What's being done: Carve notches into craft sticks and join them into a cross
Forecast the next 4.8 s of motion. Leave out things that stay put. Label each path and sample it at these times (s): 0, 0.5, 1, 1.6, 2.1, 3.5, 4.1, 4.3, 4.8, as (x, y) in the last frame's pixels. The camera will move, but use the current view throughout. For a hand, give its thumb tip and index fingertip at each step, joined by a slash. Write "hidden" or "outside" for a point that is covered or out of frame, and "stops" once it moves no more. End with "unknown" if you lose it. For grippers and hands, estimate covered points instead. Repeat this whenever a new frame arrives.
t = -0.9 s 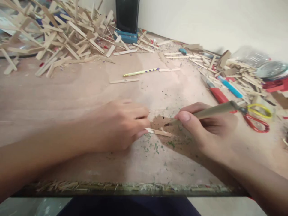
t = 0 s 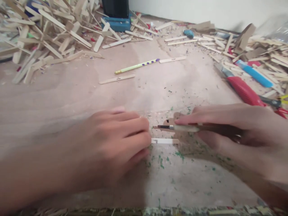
wooden-handled carving knife: (198, 128) (198, 133) (196, 151) (194, 158) (196, 159) (192, 158) stops
notched wooden craft stick: (155, 141) (154, 147) (153, 149) (153, 150) stops
left hand: (148, 141)/(142, 147) (147, 141)/(143, 149) (145, 143)/(139, 153) (131, 143)/(131, 159) (133, 146)/(131, 158) (134, 152)/(140, 151) (133, 145)/(139, 150) (135, 144)/(138, 150) (137, 147)/(138, 149)
right hand: (190, 132)/(174, 125) (184, 135)/(172, 135) (189, 149)/(171, 154) (195, 159)/(170, 157) (194, 157)/(170, 156) (187, 155)/(161, 156) (190, 156)/(169, 155) (188, 156)/(169, 156) (187, 155)/(170, 155)

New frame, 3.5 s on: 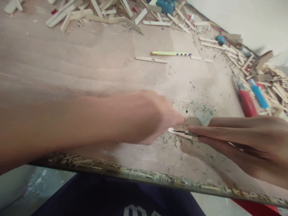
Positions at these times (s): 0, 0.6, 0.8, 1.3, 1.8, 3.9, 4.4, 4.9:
wooden-handled carving knife: (216, 140) (216, 140) (216, 140) (216, 139) (215, 140) (201, 139) (206, 129) (211, 120)
left hand: (152, 131)/(160, 131) (152, 125)/(159, 130) (154, 125)/(158, 129) (154, 128)/(158, 129) (150, 131)/(158, 129) (153, 126)/(156, 128) (158, 127)/(157, 128) (149, 127)/(155, 132)
right hand: (207, 139)/(187, 135) (212, 139)/(192, 136) (211, 138)/(193, 137) (211, 138)/(194, 136) (211, 141)/(188, 133) (181, 160)/(205, 164) unknown

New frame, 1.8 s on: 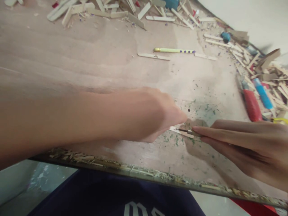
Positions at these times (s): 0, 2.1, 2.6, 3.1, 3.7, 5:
wooden-handled carving knife: (218, 140) (204, 138) (209, 128) (214, 119) (216, 131) (216, 133)
left hand: (151, 129)/(159, 128) (154, 124)/(158, 127) (160, 126)/(158, 127) (150, 125)/(156, 130) (148, 125)/(157, 132) (150, 126)/(157, 131)
right hand: (214, 141)/(190, 132) (182, 159)/(207, 163) unknown

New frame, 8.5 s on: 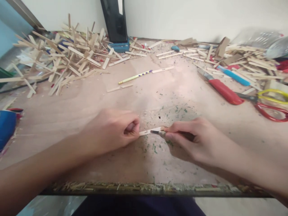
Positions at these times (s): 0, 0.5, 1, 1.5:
wooden-handled carving knife: (179, 135) (180, 137) (187, 113) (194, 102)
notched wooden craft stick: (145, 133) (146, 129) (144, 121) (145, 120)
left hand: (133, 121)/(131, 130) (141, 128)/(139, 134) (139, 119)/(137, 125) (139, 119)/(139, 122)
right hand: (166, 133)/(170, 144) (167, 136)/(163, 141) (179, 113)/(180, 116) (190, 89)/(185, 109)

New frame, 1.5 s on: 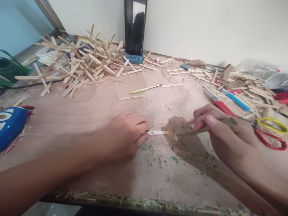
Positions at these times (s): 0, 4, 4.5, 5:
notched wooden craft stick: (152, 133) (152, 130) (153, 128) (149, 127)
left hand: (147, 132)/(145, 134) (139, 131)/(144, 131) (141, 133)/(144, 130) (142, 129)/(141, 130)

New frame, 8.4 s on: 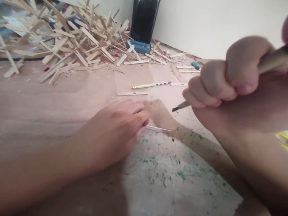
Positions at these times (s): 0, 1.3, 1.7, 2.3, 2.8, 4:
wooden-handled carving knife: (225, 85) hidden hidden hidden (178, 113) hidden
notched wooden craft stick: (152, 128) (155, 135) (153, 128) (152, 127) stops
left hand: (145, 123)/(144, 129) (155, 134)/(159, 129) (143, 128)/(148, 129) (144, 126)/(145, 130) (141, 124)/(141, 132) (142, 126)/(143, 128)

